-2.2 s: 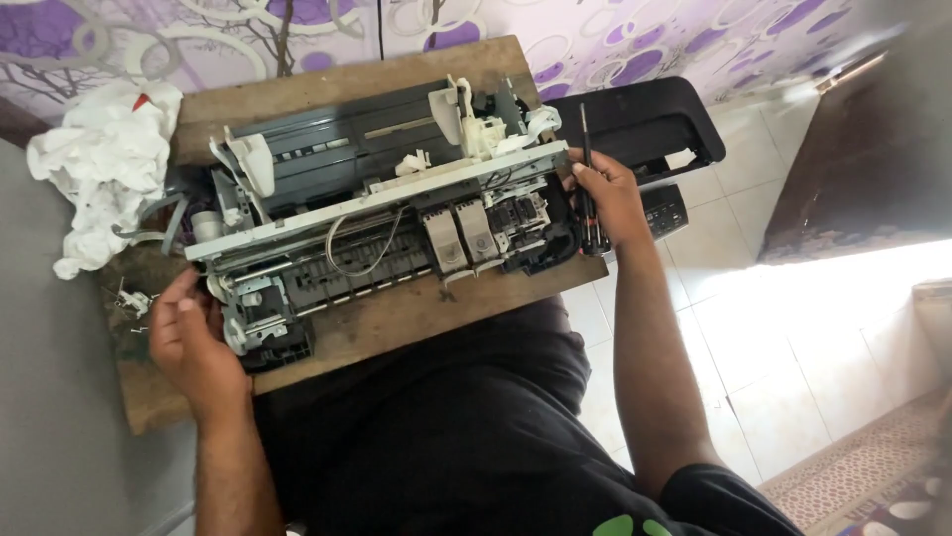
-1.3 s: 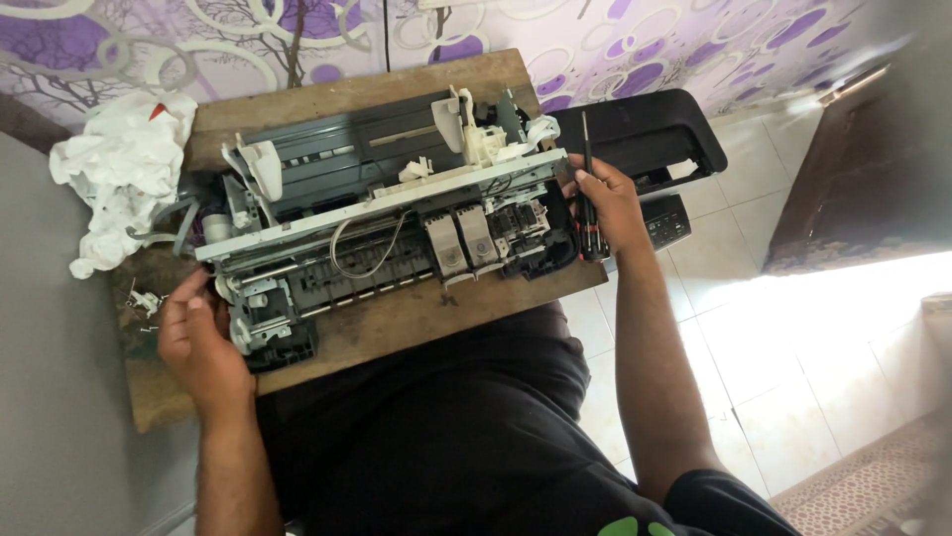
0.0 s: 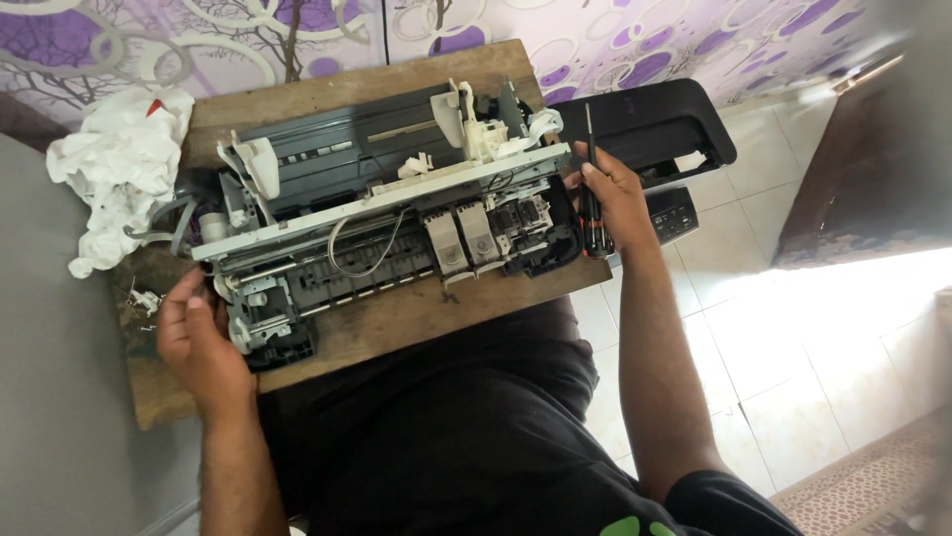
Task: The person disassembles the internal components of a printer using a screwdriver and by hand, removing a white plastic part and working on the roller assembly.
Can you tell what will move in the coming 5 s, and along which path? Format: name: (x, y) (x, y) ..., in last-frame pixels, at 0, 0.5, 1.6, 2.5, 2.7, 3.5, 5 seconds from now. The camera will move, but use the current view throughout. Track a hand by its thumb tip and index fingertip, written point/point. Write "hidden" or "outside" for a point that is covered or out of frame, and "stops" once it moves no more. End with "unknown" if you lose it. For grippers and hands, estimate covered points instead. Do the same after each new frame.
black and red multi-bit screwdriver: (595, 219) (595, 220) (596, 221) (596, 213) (597, 213) (602, 223) (58, 178)
left hand: (195, 301)/(198, 275) (197, 302)/(197, 273) (201, 300)/(200, 275) (208, 305)/(204, 284) (207, 309)/(199, 287) (211, 329)/(193, 314) (43, 170)/(35, 134)
right hand: (585, 168)/(574, 145) (591, 166)/(582, 146) (587, 166)/(576, 147) (584, 162)/(572, 147) (585, 162)/(572, 147) (581, 175)/(575, 160) outside/(462, 512)

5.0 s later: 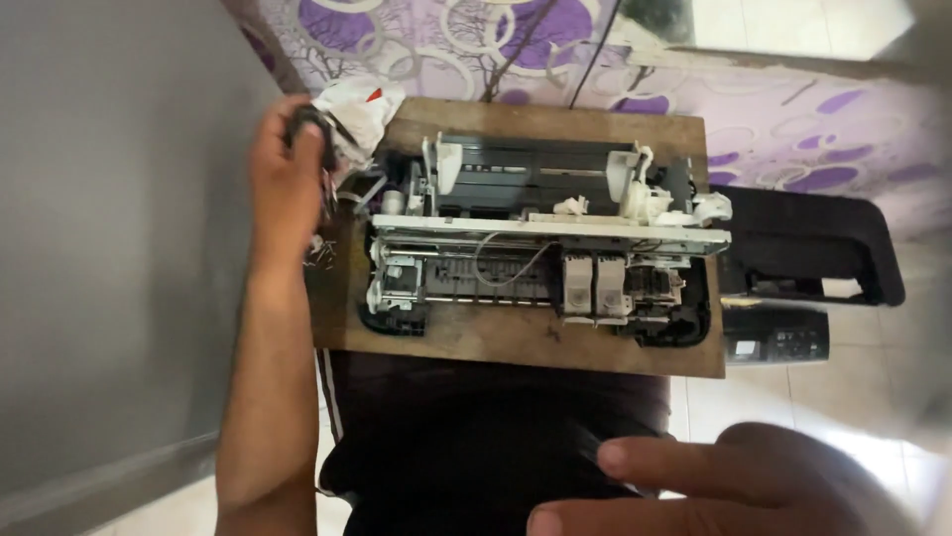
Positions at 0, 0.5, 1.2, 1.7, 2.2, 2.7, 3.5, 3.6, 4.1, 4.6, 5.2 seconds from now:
black and red multi-bit screwdriver: (315, 141) (308, 97) (315, 175) (328, 146) (316, 168) stops
white flat ribbon cable: (711, 208) (711, 208) (711, 208) (711, 208) (718, 218) (705, 229) (703, 226) (701, 228) (699, 233) (697, 233) (683, 228)
left hand: (311, 133)/(317, 107) (327, 101)/(325, 89) (326, 144)/(339, 139) (346, 143)/(334, 110) (313, 272)/(313, 260) (297, 274)/(290, 253) stops
right hand: outside (703, 362)/(686, 295) (708, 353)/(692, 289) (732, 295)/(751, 241) (698, 221)/(692, 180) (694, 228)/(691, 226) (703, 215)/(699, 233) (696, 214)/(698, 226) (694, 225)/(699, 231) (694, 220)/(702, 231) (695, 216)/(693, 231)

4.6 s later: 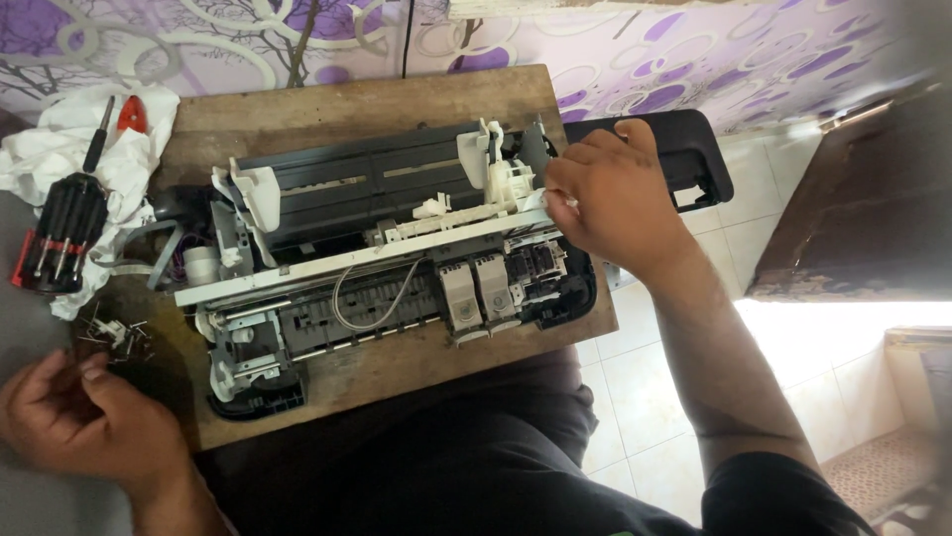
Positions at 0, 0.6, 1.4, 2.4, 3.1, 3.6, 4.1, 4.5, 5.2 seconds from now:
black and red multi-bit screwdriver: (67, 226) (67, 226) (67, 226) (67, 226) (67, 226) (67, 226) (67, 226) (86, 214) (108, 193)
white flat ribbon cable: (559, 199) (545, 197) (556, 193) (562, 173) stops
left hand: (88, 380)/(60, 360) (84, 380)/(56, 355) (89, 375)/(72, 355) (91, 374)/(68, 352) (66, 380)/(61, 360) (76, 376)/(71, 357) (77, 371)/(80, 346) (69, 229)/(27, 190) (132, 211)/(62, 181)
right hand: (553, 191)/(563, 202) (553, 187)/(555, 202) (573, 198)/(552, 192) (670, 187)/(677, 160) (658, 211)/(610, 183) (637, 226)/(591, 189) unknown

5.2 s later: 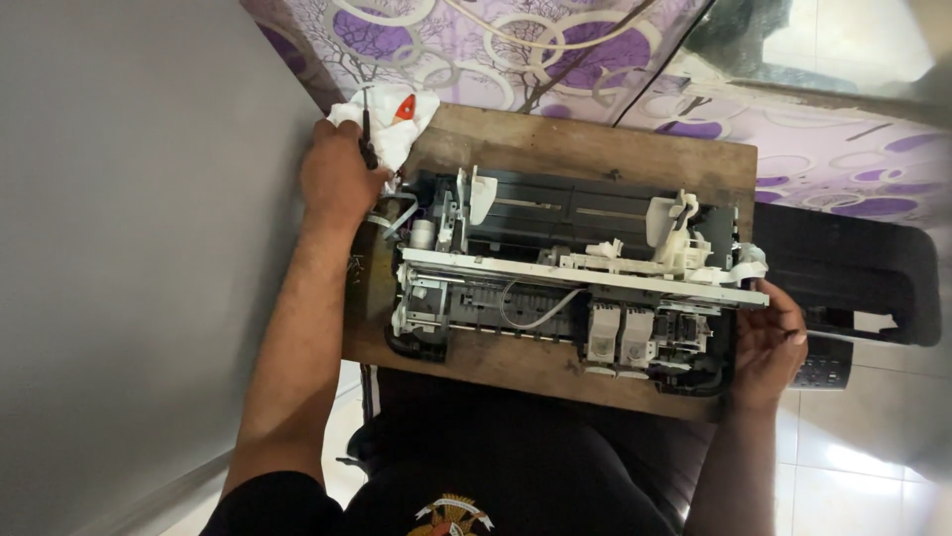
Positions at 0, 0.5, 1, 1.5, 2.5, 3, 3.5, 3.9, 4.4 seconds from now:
black and red multi-bit screwdriver: (367, 152) (359, 163) (532, 353) (611, 416) (653, 434) (894, 427) (914, 388) (846, 354) (510, 331)
left hand: (387, 173)/(356, 140) (386, 163)/(358, 135) (502, 298)/(526, 294) (548, 420)/(572, 370) (557, 454)/(566, 466) (419, 289)/(418, 274) (537, 270)/(546, 248) (553, 239)/(572, 220) (462, 329)/(496, 292)
right hand: (805, 338)/(767, 285) (826, 341)/(807, 292) (538, 395)/(564, 348) (554, 393)/(567, 347) (606, 432)/(627, 372) (870, 448)/(860, 382) (853, 363)/(843, 354) (777, 348)/(781, 347) (468, 411)/(478, 334)

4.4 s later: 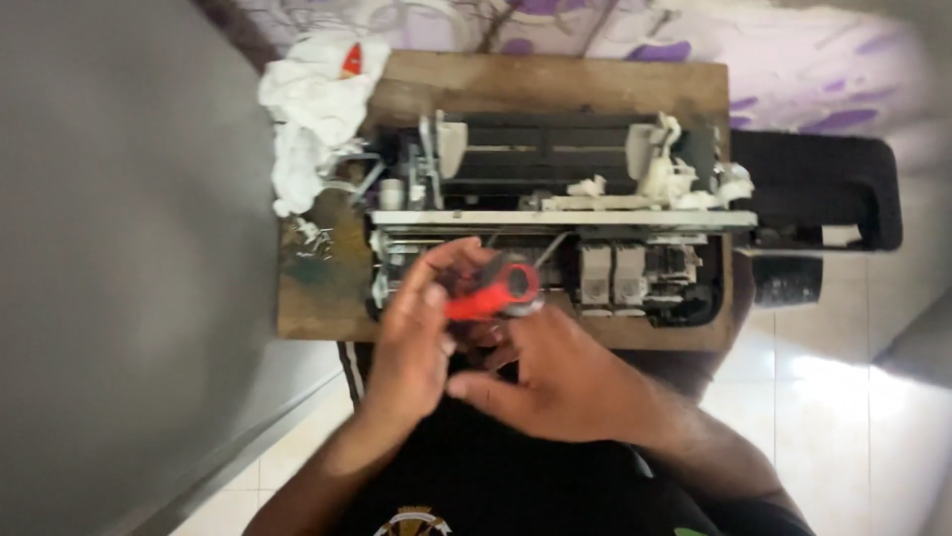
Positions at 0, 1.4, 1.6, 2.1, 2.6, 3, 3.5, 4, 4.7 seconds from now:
black and red multi-bit screwdriver: (491, 292) (344, 83) stops
small white plastic part: (586, 188) (586, 188) (580, 188) (588, 170) (531, 201) (507, 239) (534, 255) (540, 267) (511, 202)
left hand: (439, 296)/(470, 253) (316, 137)/(298, 77) (343, 202)/(348, 163) (392, 229)/(409, 202) (514, 216)/(513, 162) (498, 236)/(501, 221) (521, 255)/(532, 244) (546, 277)/(551, 244) (514, 197)/(521, 184)
right hand: (457, 380)/(457, 298) (624, 180)/(613, 161) (589, 185)/(584, 169) (597, 177)/(593, 168) (541, 198)/(528, 185) (538, 243)/(525, 208) (549, 253)/(542, 230) (555, 264)/(548, 245) (599, 240)/(601, 210)

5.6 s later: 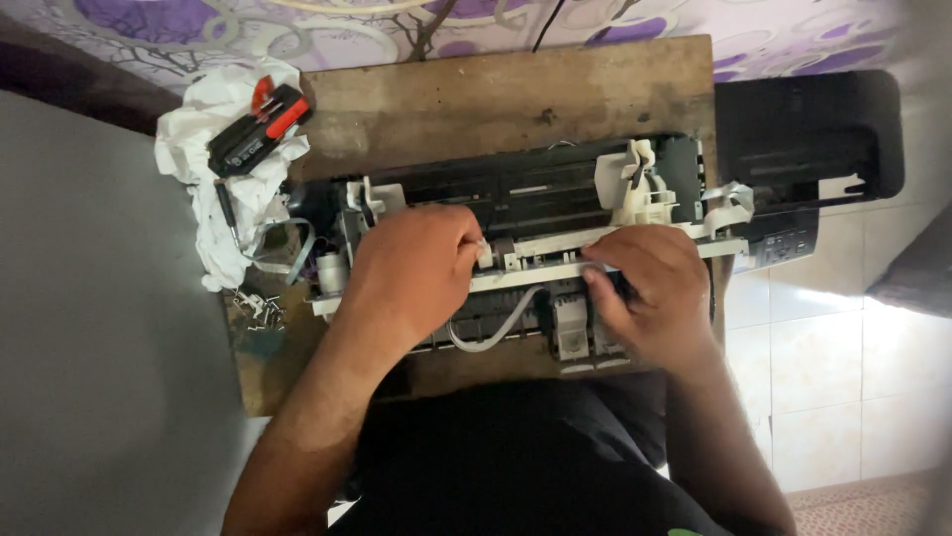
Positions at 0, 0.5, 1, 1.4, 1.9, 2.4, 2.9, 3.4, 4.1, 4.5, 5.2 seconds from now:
left hand: (471, 227)/(462, 263) (477, 249)/(470, 255) (476, 242)/(478, 245) (478, 240)/(480, 242) (473, 238)/(481, 241) (472, 236)/(481, 242) (479, 242)/(486, 238) (483, 252)/(484, 249) (477, 257)/(473, 257) (464, 265)/(469, 285) (483, 298)/(488, 264)
right hand: (585, 269)/(589, 250) (582, 267)/(583, 258) (580, 267)/(581, 261) (579, 266)/(579, 261) (578, 265)/(578, 260) (578, 266)/(579, 263) (583, 255)/(580, 252) (579, 248)/(578, 251) (584, 253)/(579, 254) stops

